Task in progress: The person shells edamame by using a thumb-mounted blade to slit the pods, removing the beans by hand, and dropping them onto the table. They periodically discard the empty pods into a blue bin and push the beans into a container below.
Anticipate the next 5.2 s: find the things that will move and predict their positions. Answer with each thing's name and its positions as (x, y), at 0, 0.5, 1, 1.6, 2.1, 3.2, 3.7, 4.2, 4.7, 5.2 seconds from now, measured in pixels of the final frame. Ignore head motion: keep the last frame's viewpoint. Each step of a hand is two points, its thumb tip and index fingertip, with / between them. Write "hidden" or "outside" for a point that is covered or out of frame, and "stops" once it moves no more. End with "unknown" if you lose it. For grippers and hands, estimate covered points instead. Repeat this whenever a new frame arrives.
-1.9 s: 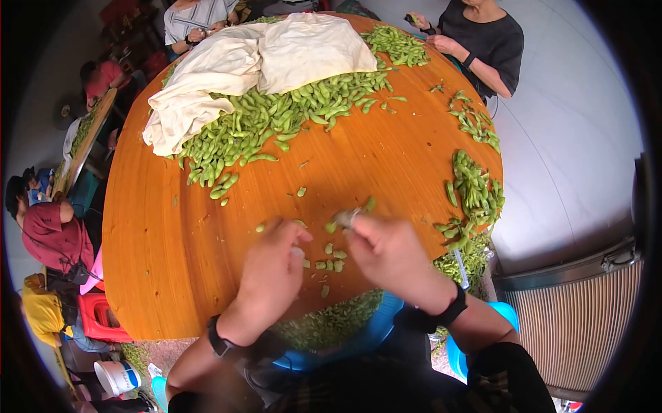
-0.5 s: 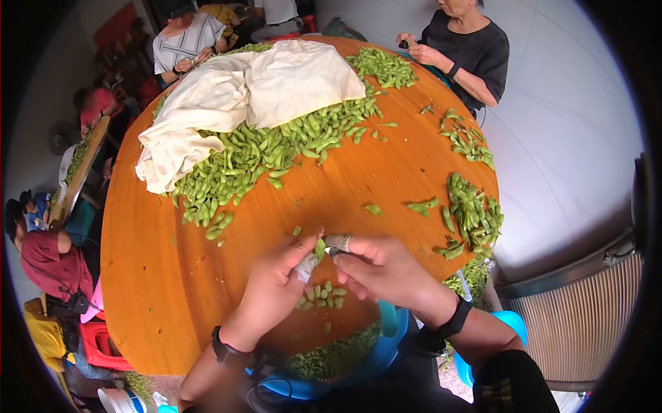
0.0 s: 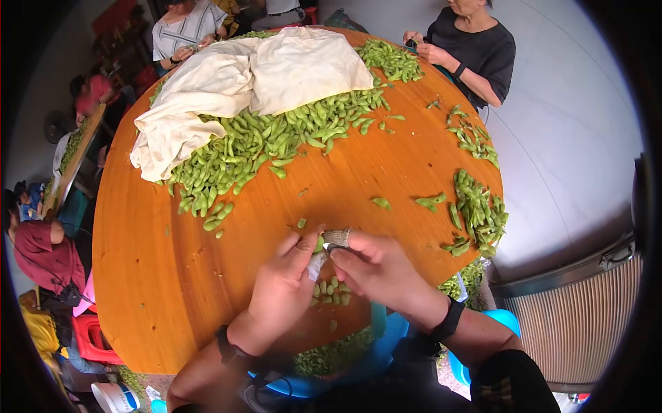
small blade with teal handle: (364, 284) (377, 272) (375, 279) (375, 276) (362, 288) (424, 270) (414, 255) (383, 287) (366, 290) (360, 281)
green edamame pod: (319, 244) (316, 238) (319, 238) (322, 242) (310, 246) (378, 244) (379, 239) hidden hidden hidden
green edamame pod: hidden hidden hidden hidden hidden hidden hidden (325, 244) (319, 246) (312, 239)
left hand: (311, 264)/(322, 227) (311, 255)/(325, 226) (315, 260)/(322, 231) (312, 264)/(326, 232) (305, 255)/(316, 233) (305, 295)/(316, 283) (217, 218)/(214, 212) (324, 263)/(327, 224) (314, 266)/(325, 231) (305, 255)/(318, 224)
right hand: (334, 255)/(327, 260) (342, 244)/(324, 241) (339, 254)/(330, 257) (342, 245)/(332, 252) (327, 256)/(315, 255) (402, 241)/(391, 239) (400, 242)/(390, 229) (347, 249)/(338, 262) (333, 255)/(321, 258) (328, 243)/(325, 254)

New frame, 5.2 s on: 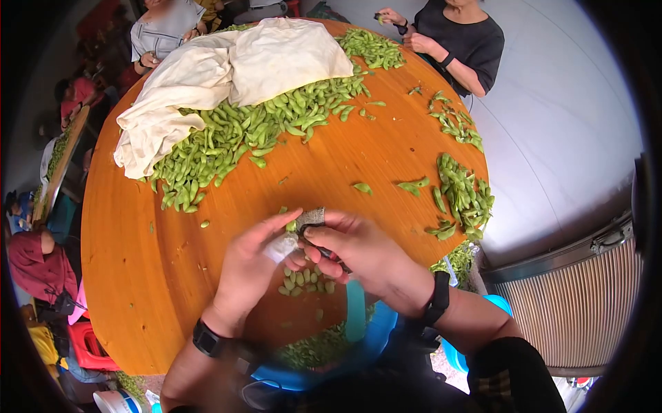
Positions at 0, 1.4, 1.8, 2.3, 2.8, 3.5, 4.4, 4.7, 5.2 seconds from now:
small blade with teal handle: (343, 266) (336, 271) (330, 281) (409, 244) (354, 269) (347, 287) (346, 285) (347, 283) (340, 273)
green edamame pod: (293, 226) (286, 233) (278, 245) (373, 214) hidden hidden hidden hidden hidden
green edamame pod: hidden hidden hidden (328, 241) (304, 250) (308, 234) (303, 239) (304, 233) (302, 241)
left hand: (287, 243)/(298, 211) (274, 246)/(281, 223) (268, 238)/(274, 233) (286, 276)/(301, 268) (291, 262)/(303, 246) (291, 263)/(309, 226) (294, 260)/(298, 235) (292, 251)/(300, 231) (291, 257)/(297, 239)
right hand: (309, 229)/(306, 240) (308, 241)/(292, 233) (301, 257)/(287, 248) (386, 220)/(376, 218) (336, 256)/(323, 249) (319, 254)/(314, 265) (316, 256)/(302, 243) (317, 246)/(302, 250) (321, 258)/(315, 254)

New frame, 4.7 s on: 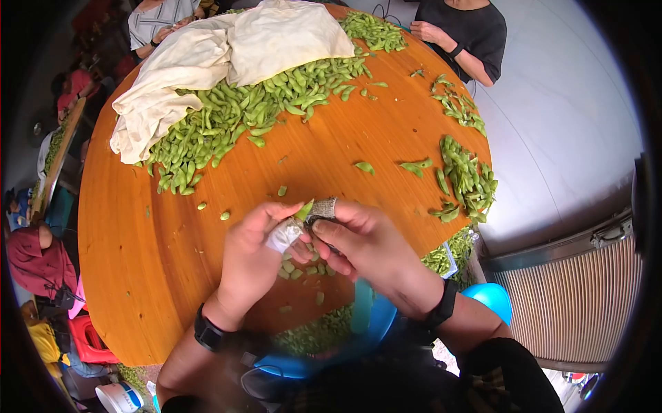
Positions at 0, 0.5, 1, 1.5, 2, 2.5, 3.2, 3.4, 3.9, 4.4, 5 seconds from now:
small blade with teal handle: (350, 264) (342, 254) (368, 267) (361, 265) (339, 257) (349, 266) (359, 260) (360, 260) (389, 229) (383, 173) (435, 173)
green edamame pod: (304, 212) (303, 220) (313, 218) (314, 221) (300, 227) hidden hidden hidden hidden hidden hidden
green edamame pod: hidden hidden hidden hidden hidden (296, 220) (303, 218) (302, 217) (342, 178) (358, 165) (412, 148)
left hand: (292, 232)/(301, 209) (291, 238)/(297, 218) (305, 240)/(307, 218) (304, 244)/(309, 220) (288, 227)/(295, 199) (287, 238)/(300, 199) (293, 237)/(305, 207) (299, 237)/(303, 203) (279, 235)/(298, 211) (251, 259)/(255, 246) (268, 207)/(275, 181)
right hand: (318, 225)/(302, 229) (322, 239)/(316, 234) (333, 234)/(322, 243) (332, 244)/(322, 245) (318, 247)/(314, 242) (315, 235)/(315, 247) (323, 225)/(311, 230) (321, 223)/(312, 231) (361, 189)/(353, 187) (380, 167)/(379, 163) (424, 170)/(426, 166)

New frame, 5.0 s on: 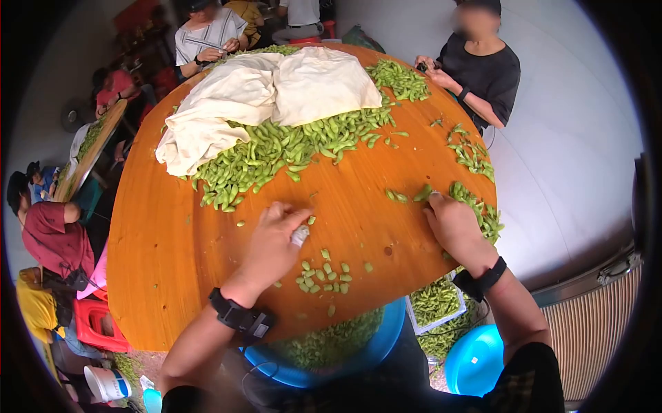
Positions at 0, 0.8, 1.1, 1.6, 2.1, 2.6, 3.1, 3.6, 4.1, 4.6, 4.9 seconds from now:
small blade with teal handle: (440, 215) (450, 221) (450, 222) (450, 222) (448, 222) (444, 219) (397, 234) (373, 265) (362, 271) (373, 262) (363, 271)
green edamame pod: hidden hidden hidden hidden hidden hidden (297, 199) (337, 225) (332, 231) stops
left hand: (298, 232)/(307, 211) (314, 242)/(324, 231) (293, 283)/(302, 265) (332, 288)/(323, 252) (373, 320)/(377, 304) (254, 231)/(252, 225) (285, 213)/(289, 204) (326, 242)/(341, 215) (323, 248)/(334, 230) (318, 234)/(329, 224) (323, 237)/(330, 225)
right hand: (431, 212)/(433, 209) (434, 217)/(437, 214) (429, 216)/(436, 215) (427, 216)/(437, 214) (428, 216)/(436, 215) (433, 220)/(435, 211) (377, 232)/(371, 225) (352, 235)/(343, 243) (345, 237)/(340, 246) (346, 234)/(336, 243) (339, 241)/(332, 246)

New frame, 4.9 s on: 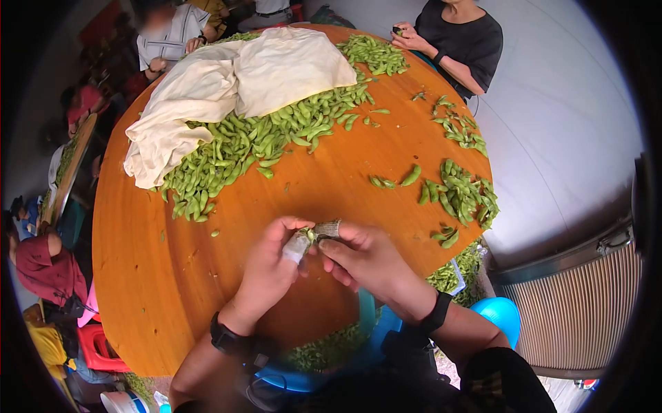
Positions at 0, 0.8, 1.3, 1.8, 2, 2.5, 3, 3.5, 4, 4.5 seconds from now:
small blade with teal handle: (354, 277) (353, 281) (347, 294) (345, 312) (345, 314) (429, 232) (423, 235) (414, 252) (361, 279) (352, 277)
green edamame pod: (309, 234) (306, 238) (299, 272) (297, 281) (294, 281) (392, 187) hidden hidden hidden hidden
left hand: (304, 241)/(310, 226) (292, 249)/(308, 240) (289, 287)/(294, 271) (296, 294)/(297, 278) (294, 295)/(297, 277) (255, 276)/(258, 263) (235, 248)/(231, 245) (216, 222)/(211, 211) (309, 255)/(319, 223) (298, 257)/(313, 229)
right hand: (322, 245)/(315, 252) (324, 245)/(311, 240) (311, 279)/(303, 276) (309, 292)/(300, 290) (311, 289)/(301, 285) (424, 192)/(416, 198) (414, 196)/(404, 199) (390, 223)/(374, 209) (328, 252)/(319, 257) (324, 248)/(314, 251)

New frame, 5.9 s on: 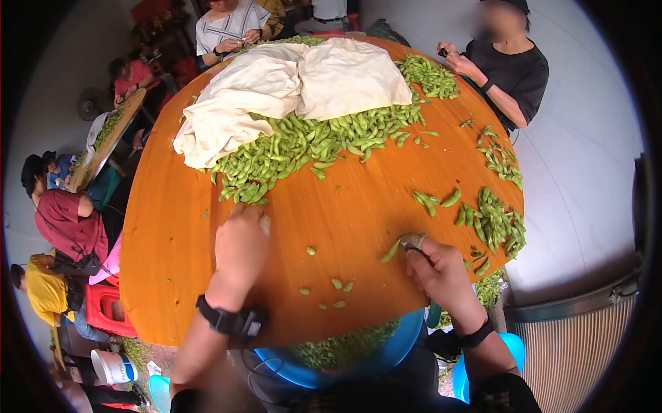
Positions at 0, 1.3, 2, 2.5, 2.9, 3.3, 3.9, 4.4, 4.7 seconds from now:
small blade with teal handle: (430, 277) (382, 288) (380, 291) (400, 294) (407, 288) (387, 284) (380, 284) (376, 281) (369, 285)
green edamame pod: hidden (347, 246) (343, 254) (370, 248) (370, 248) hidden hidden hidden hidden
green edamame pod: hidden hidden hidden hidden hidden (350, 238) (346, 246) (338, 243) (328, 250)
left hand: (265, 223)/(263, 217) (338, 256)/(347, 241) (332, 253)/(339, 244) (313, 268)/(315, 261) (267, 198)/(261, 191) (338, 254)/(353, 229) (337, 256)/(350, 237) (331, 249)/(338, 245) (319, 248)/(333, 245)
right hand: (411, 257)/(403, 248) (358, 259)/(347, 255) (356, 265)/(349, 262) (380, 288)/(373, 280) (388, 273)/(378, 257) (364, 253)/(356, 260) (358, 251)/(349, 252) (357, 253)/(345, 255) (347, 259)/(338, 254)

